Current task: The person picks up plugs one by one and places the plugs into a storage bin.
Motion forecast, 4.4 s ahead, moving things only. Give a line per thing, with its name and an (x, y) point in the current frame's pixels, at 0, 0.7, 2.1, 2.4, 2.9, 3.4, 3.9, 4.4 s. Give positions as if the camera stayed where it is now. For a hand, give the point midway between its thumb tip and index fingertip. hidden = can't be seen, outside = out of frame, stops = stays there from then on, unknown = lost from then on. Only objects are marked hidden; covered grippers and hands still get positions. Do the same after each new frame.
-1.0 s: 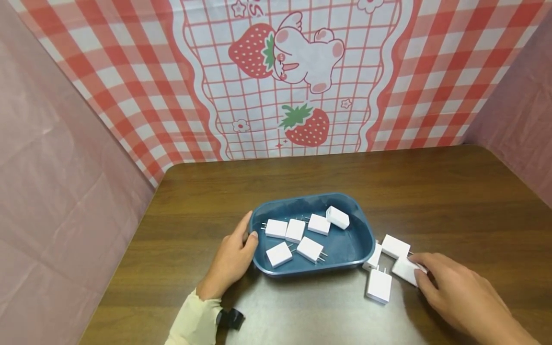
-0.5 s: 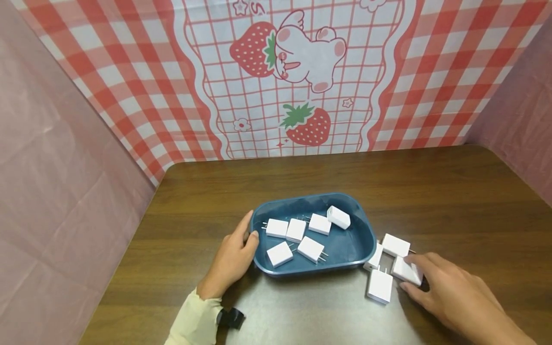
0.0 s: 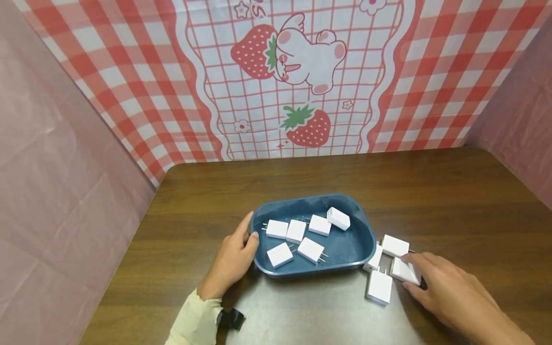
white charger plug: (405, 271) (411, 267) (367, 244) (348, 241) (336, 240) (333, 243) (341, 250) (341, 250)
right hand: (407, 274) (413, 269) (370, 246) (351, 246) (340, 240) (337, 239) (348, 235) (374, 238)

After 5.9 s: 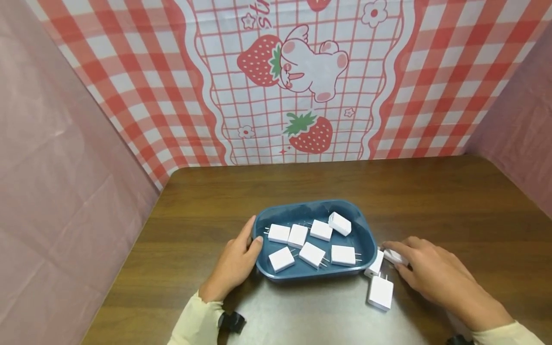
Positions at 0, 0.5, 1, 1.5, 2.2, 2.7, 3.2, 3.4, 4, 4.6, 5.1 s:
white charger plug: (395, 257) (398, 257) (401, 258) (401, 257) (402, 252) (394, 244) (385, 237) (382, 235) (359, 229) (319, 245) (305, 254)
right hand: (392, 255) (395, 257) (398, 256) (398, 256) (399, 252) (393, 243) (384, 234) (381, 233) (357, 229) (318, 244) (304, 253)

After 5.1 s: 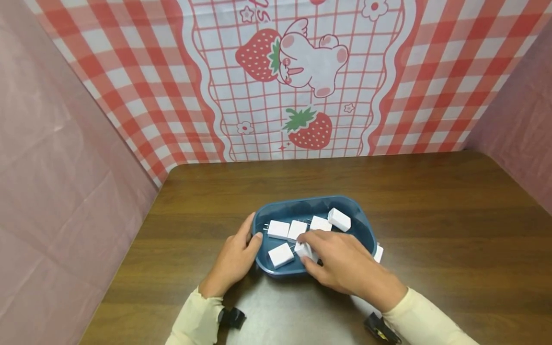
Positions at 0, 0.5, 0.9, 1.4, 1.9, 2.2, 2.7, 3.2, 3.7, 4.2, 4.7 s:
white charger plug: (304, 250) (284, 260) stops
white charger plug: (380, 290) (380, 290) (380, 290) (380, 290) (379, 286) (379, 285) (376, 289) (381, 289) (388, 285) (395, 283) (398, 268)
right hand: (304, 249) (307, 253) (352, 248) (393, 265) (383, 280) (377, 288) (375, 293) (381, 290) (389, 286) (396, 284) (399, 268)

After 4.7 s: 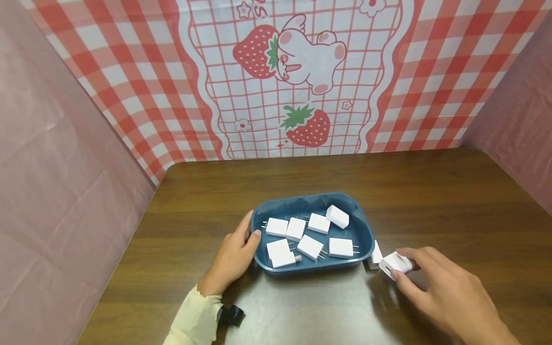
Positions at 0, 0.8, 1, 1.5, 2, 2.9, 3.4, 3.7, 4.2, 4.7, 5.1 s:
white charger plug: (396, 265) (382, 255) (381, 254) (368, 243) (351, 233) (325, 234) (335, 233) stops
right hand: (397, 264) (385, 255) (384, 254) (371, 245) (354, 233) (326, 224) (344, 218) (353, 216) (373, 218) (382, 233) (376, 243)

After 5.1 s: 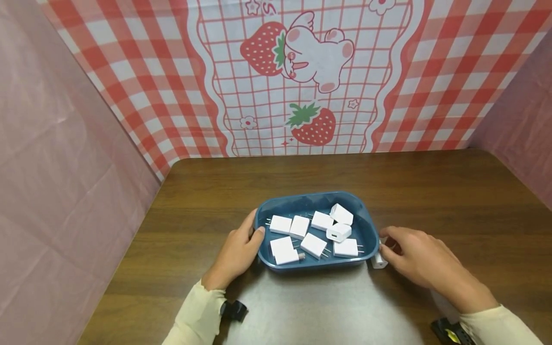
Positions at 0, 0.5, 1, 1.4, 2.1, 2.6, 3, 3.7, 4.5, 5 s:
white charger plug: (379, 258) (378, 257) (384, 253) (390, 254) (387, 255) (387, 256) (393, 257) (410, 262) (407, 253) (407, 245)
right hand: (380, 243) (379, 250) (385, 241) (392, 243) (383, 251) (384, 254) (391, 255) (408, 261) (405, 253) (403, 242)

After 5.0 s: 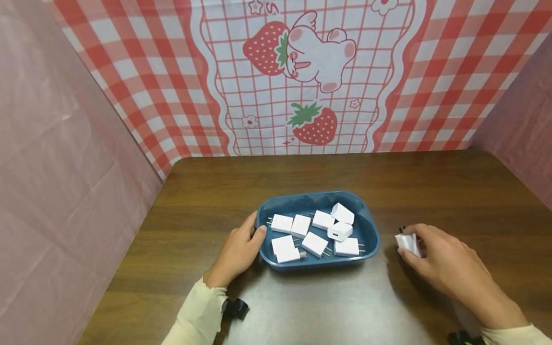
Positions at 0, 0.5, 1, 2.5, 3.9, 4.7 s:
white charger plug: (408, 244) (401, 233) (389, 222) (320, 241) (316, 253) (316, 253)
right hand: (404, 241) (400, 229) (389, 219) (318, 240) (346, 228) (390, 226)

